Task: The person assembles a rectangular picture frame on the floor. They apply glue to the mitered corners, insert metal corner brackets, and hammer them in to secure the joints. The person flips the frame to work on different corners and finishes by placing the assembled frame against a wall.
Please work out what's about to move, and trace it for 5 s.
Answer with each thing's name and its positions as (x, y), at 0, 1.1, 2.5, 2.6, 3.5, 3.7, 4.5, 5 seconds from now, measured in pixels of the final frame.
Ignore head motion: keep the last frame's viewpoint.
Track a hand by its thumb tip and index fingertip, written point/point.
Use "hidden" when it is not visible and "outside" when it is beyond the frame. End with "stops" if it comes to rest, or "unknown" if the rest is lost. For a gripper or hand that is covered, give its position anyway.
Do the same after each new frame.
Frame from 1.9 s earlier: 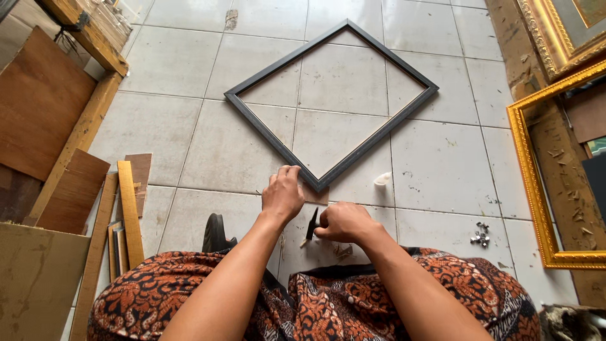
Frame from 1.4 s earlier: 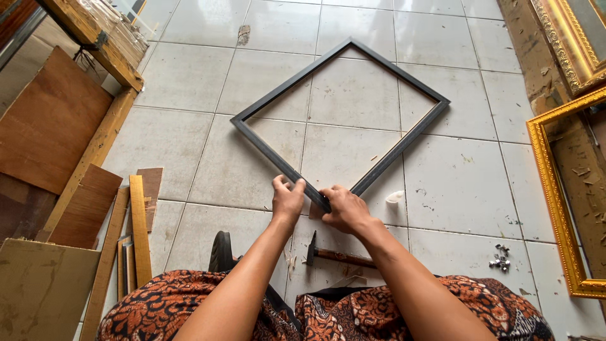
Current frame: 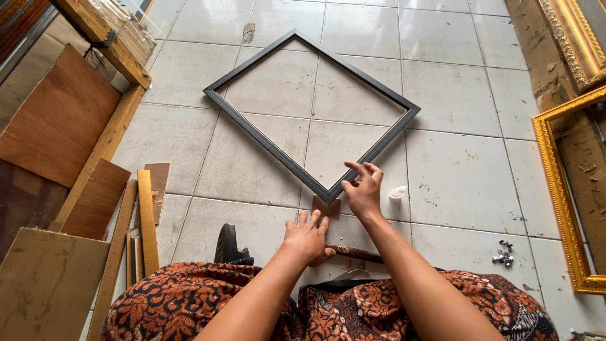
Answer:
small metal corner fasteners: hidden hidden (505, 257) (503, 257) (358, 211) (361, 219) (327, 198) (329, 199)
left hand: (332, 252)/(325, 220) (345, 239)/(335, 217) (334, 237)/(329, 206) (334, 238)/(329, 206) (333, 242)/(327, 207) (335, 238)/(327, 205) (336, 242)/(326, 207) (339, 244)/(326, 209)
right hand: (341, 181)/(346, 161) (386, 192)/(388, 192) (515, 246)/(514, 246) (510, 251)/(504, 246) (352, 212)/(359, 211) (365, 206)/(365, 204) (326, 196)/(321, 187) (331, 200)/(325, 184)

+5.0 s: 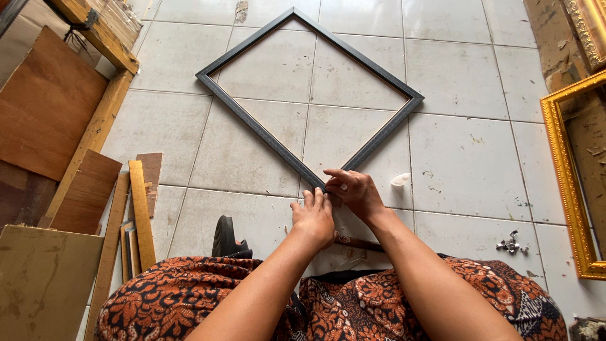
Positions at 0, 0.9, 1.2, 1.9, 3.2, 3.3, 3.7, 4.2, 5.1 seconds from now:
hammer with wooden handle: (354, 242) (354, 242) (354, 235) (359, 199) (358, 199) (355, 206) (354, 207) (350, 245) (350, 245)
left hand: (338, 233)/(325, 197) (333, 235)/(326, 196) (317, 211)/(304, 192) (323, 224)/(326, 194) (324, 229)/(326, 195) (323, 227)/(326, 193) (325, 232)/(325, 196) (320, 203)/(314, 187) (319, 220)/(318, 185)
right hand: (329, 188)/(323, 171) (335, 202)/(331, 196) (329, 236)/(331, 230) (341, 189)/(336, 167) (342, 185)/(338, 169) (337, 193)/(333, 180) (337, 195)/(335, 185) (355, 205)/(352, 201) (340, 187)/(337, 183)

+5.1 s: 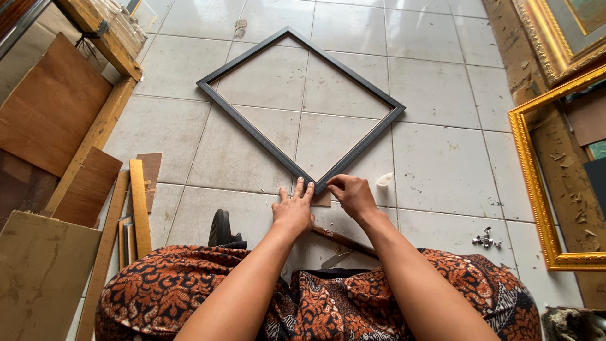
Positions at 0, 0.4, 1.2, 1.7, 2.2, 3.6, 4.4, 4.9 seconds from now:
hammer with wooden handle: (341, 240) (341, 240) (341, 240) (335, 239) (351, 203) (350, 205) (357, 225) (349, 236)
left hand: (311, 217)/(310, 185) (311, 218)/(305, 184) (311, 218)/(306, 184) (312, 221)/(307, 179) (295, 206)/(307, 180) (295, 206)/(309, 180) (300, 199)/(309, 177) (304, 190)/(322, 170)
right hand: (330, 186)/(327, 183) (320, 192)/(318, 186) (322, 189)/(323, 184) (318, 239)/(315, 221) (330, 188)/(328, 177) (328, 188)/(325, 185) (325, 225)/(332, 227) (322, 197)/(319, 206)

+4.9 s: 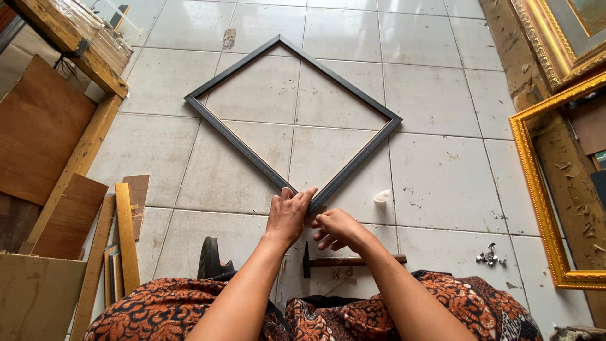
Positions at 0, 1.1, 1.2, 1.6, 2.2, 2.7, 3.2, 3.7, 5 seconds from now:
dark gray picture frame with cream and gold front: (294, 120) (283, 125) (289, 128) (280, 151) (305, 139) (417, 104) outside outside hidden
left hand: (297, 211)/(316, 189) (266, 176)/(288, 189) (278, 174)/(298, 182) (216, 174)/(239, 170) (287, 171)/(302, 176) (451, 140)/(433, 134) outside/(560, 172) outside/(601, 190) (150, 280)/(128, 282)
right hand: (316, 219)/(314, 228) (326, 185)/(315, 196) (344, 181)/(331, 191) (421, 171)/(385, 159) (334, 192)/(350, 214) (445, 160)/(447, 154) outside outside (145, 219)/(160, 226)

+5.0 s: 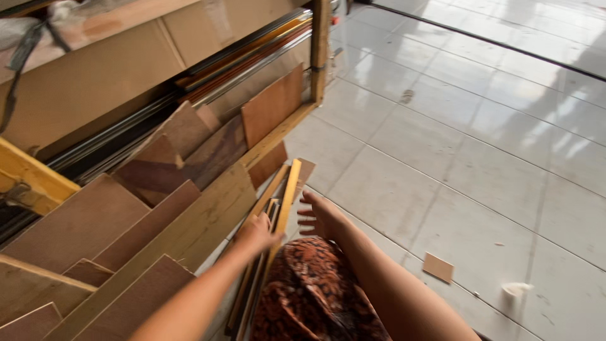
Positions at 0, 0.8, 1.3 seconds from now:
gold molding strip: (286, 204) (318, 187) (410, 132)
left hand: (282, 235)/(266, 228) (298, 211)/(295, 206) (393, 112)/(396, 114)
right hand: (304, 190)/(301, 200) (297, 191)/(302, 202) (395, 210)/(387, 210)

